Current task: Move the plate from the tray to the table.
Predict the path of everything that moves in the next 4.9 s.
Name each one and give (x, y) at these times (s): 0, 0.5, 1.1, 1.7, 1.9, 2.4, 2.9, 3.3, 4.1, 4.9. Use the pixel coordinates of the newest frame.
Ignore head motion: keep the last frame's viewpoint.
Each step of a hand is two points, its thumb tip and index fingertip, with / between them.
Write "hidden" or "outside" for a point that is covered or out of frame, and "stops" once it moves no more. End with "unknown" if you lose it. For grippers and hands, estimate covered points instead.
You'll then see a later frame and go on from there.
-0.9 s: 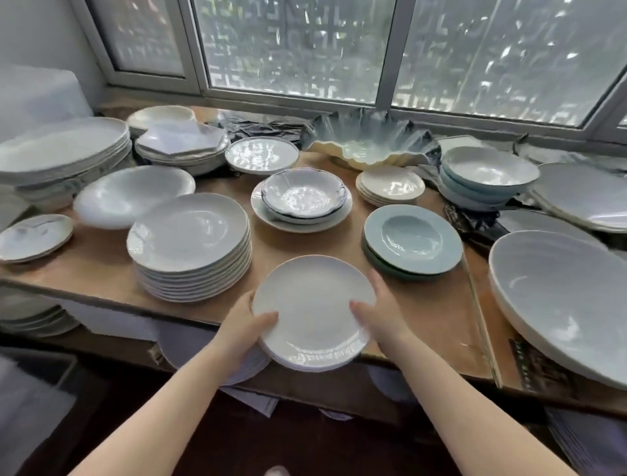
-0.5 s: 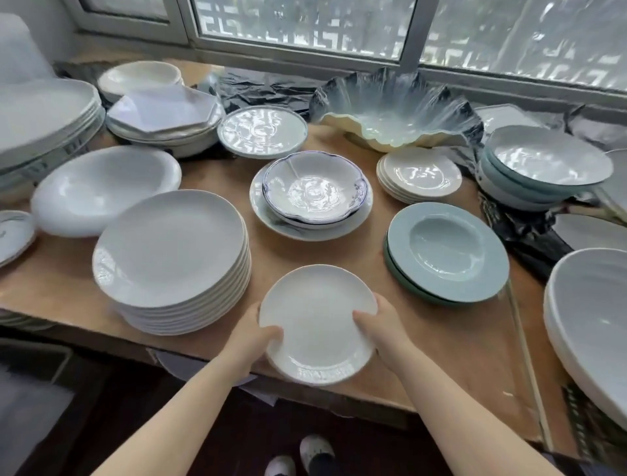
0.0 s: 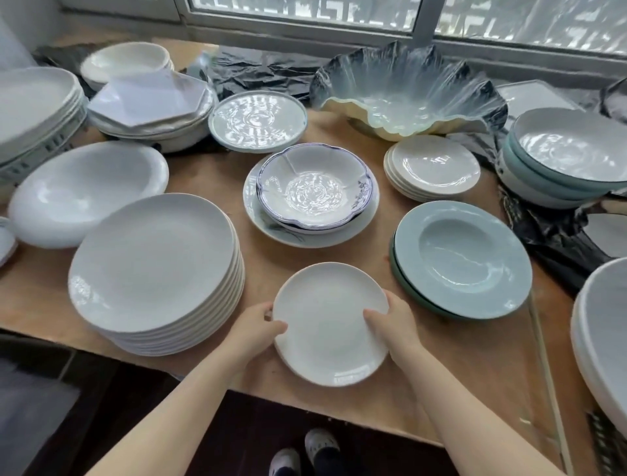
left hand: (282, 327)/(290, 310) (280, 327)/(275, 290) (59, 381)/(51, 318) unknown
right hand: (367, 313)/(366, 296) (359, 305)/(364, 269) (110, 300)/(75, 290) unknown

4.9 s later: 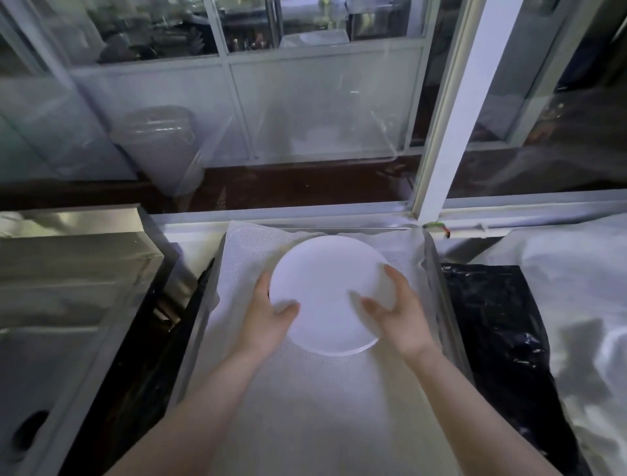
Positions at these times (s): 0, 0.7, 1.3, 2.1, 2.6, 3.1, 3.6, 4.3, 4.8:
small stack of white round plates: (332, 293) (302, 391) hidden hidden hidden hidden hidden hidden hidden
left hand: (293, 301)/(279, 272) (246, 401)/(233, 350) unknown
right hand: (359, 297)/(385, 264) (364, 405)/(374, 364) unknown

